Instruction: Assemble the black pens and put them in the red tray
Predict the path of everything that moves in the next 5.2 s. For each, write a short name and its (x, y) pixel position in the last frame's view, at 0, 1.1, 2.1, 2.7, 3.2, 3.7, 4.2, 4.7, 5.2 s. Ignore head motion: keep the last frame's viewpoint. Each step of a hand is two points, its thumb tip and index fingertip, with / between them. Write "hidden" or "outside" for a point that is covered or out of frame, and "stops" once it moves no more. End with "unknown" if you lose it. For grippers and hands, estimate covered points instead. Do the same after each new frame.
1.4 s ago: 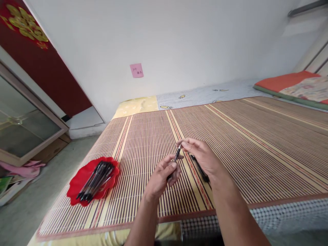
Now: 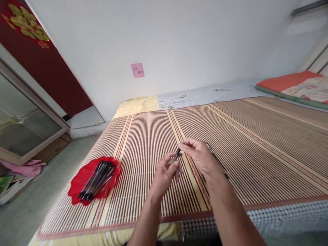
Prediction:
black pen: (176, 157) (175, 156) (162, 151) (165, 153) (170, 156) (171, 156) (172, 155) (167, 154) (94, 168)
clear and black pen cap: hidden hidden (184, 151) (179, 156) (184, 140) (177, 144) (176, 147) (169, 146) (98, 162)
left hand: (180, 160)/(180, 156) (179, 159)/(181, 153) (162, 151)/(164, 150) (166, 153)/(169, 154) (171, 155)/(173, 159) (175, 159)/(173, 158) (175, 159)/(172, 157) (166, 160)/(165, 159) (94, 173)/(94, 172)
right hand: (177, 144)/(180, 147) (178, 145)/(179, 147) (189, 152)/(185, 151) (180, 157)/(177, 157) (182, 139)/(185, 137) (176, 144)/(177, 141) (174, 148)/(176, 147) (171, 148)/(172, 148) (171, 149)/(172, 150)

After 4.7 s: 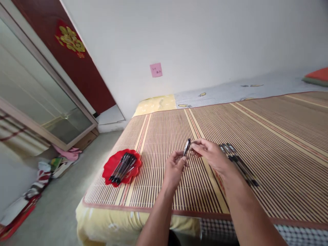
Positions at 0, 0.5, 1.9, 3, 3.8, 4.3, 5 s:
black pen: (186, 150) (121, 157) hidden hidden hidden hidden hidden
clear and black pen cap: (188, 143) (123, 152) hidden hidden hidden hidden hidden
black pen barrel: hidden hidden (226, 171) (214, 169) (179, 181) (182, 178) (176, 173)
left hand: (186, 156)/(183, 155) (120, 161)/(120, 160) (157, 148)/(154, 156) (160, 148)/(157, 156) (184, 164)/(177, 164) (181, 166)/(175, 164) (177, 164)/(173, 165)
right hand: (191, 145)/(191, 145) (190, 146)/(190, 147) (265, 123)/(251, 129) (218, 163)/(219, 169) (214, 160)/(211, 163) unknown

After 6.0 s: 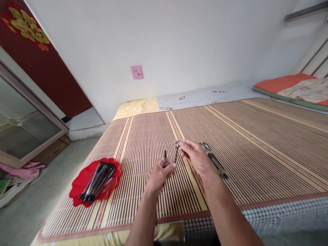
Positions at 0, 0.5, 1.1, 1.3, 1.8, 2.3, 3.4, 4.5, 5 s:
black pen barrel: (165, 163) (167, 166) (171, 165) (172, 165) (174, 164) (173, 164) (170, 155) (173, 157) (170, 155)
thin pen refill: (176, 154) (181, 152) (192, 142) (190, 142) (192, 144) (176, 148) hidden hidden hidden
left hand: (178, 163)/(172, 166) (170, 156)/(177, 163) (174, 159)/(181, 161) (176, 160)/(182, 163) (178, 162)/(184, 163) (176, 162)/(182, 162) (174, 156)/(174, 158) (175, 158)/(177, 163) (173, 155)/(172, 153)
right hand: (178, 143)/(176, 145) (182, 140)/(180, 141) (206, 128)/(205, 131) (204, 129)/(202, 131) (202, 130)/(199, 129) (177, 144)/(173, 144) (168, 147)/(170, 154) (172, 146)/(169, 153) (168, 147)/(165, 154)

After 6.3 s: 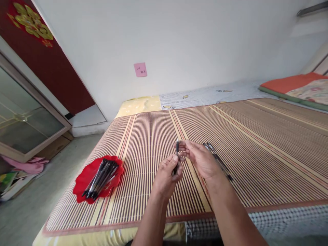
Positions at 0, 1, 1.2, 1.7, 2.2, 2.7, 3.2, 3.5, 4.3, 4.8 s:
black pen barrel: (177, 157) (184, 160) (183, 160) (184, 162) (184, 160) (184, 161) (183, 161) (183, 161) (181, 167) (177, 165)
left hand: (179, 155)/(182, 160) (187, 159)/(190, 166) (186, 159)/(190, 166) (185, 160)/(191, 166) (185, 159)/(189, 166) (185, 160)/(190, 166) (185, 159)/(190, 166) (185, 159)/(190, 166) (184, 156)/(187, 161) (180, 155)/(182, 157)
right hand: (184, 141)/(177, 144) (187, 143)/(187, 147) (187, 144)/(187, 147) (189, 146)/(183, 144) (191, 141)/(185, 141) (189, 143)/(184, 143) (188, 144)/(185, 145) (189, 143)/(184, 143) (183, 146)/(181, 149) (178, 152)/(177, 152)

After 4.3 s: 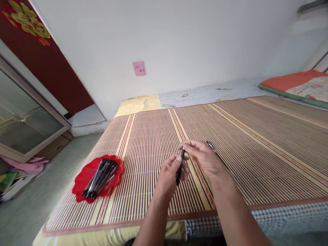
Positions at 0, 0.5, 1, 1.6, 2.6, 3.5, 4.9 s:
black pen barrel: (180, 166) (177, 164) (174, 159) (176, 162) (174, 161) (161, 157) (168, 158)
clear and black pen cap: hidden hidden hidden hidden hidden (193, 147) (185, 152)
left hand: (183, 155)/(187, 160) (180, 154)/(182, 156) (176, 151)/(178, 158) (176, 153)/(180, 160) (175, 151)/(178, 156) (160, 148)/(161, 146) (169, 149)/(175, 153)
right hand: (183, 145)/(180, 148) (178, 151)/(176, 151) (173, 148)/(172, 147) (176, 148)/(170, 150) (172, 148)/(171, 151) (172, 147)/(167, 150) (188, 156)/(187, 157)

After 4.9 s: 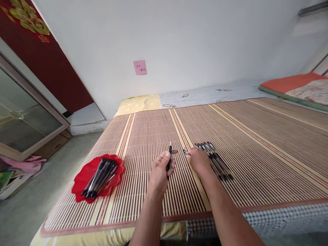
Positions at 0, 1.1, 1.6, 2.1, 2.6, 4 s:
black pen barrel: (169, 158) (178, 156) (180, 158) (181, 160) (181, 160) (180, 156)
clear and black pen cap: (186, 152) (185, 143) (184, 147) (183, 151) (184, 150) (184, 147)
left hand: (171, 149)/(176, 153) (181, 156)/(177, 161) (185, 158)/(178, 159) (184, 159)/(178, 160) (186, 160)/(178, 160) (182, 158)/(178, 159)
right hand: (188, 156)/(187, 157) (184, 145)/(183, 144) (181, 147)/(182, 150) (183, 141)/(179, 145) (183, 141)/(179, 146) (180, 144)/(183, 149)

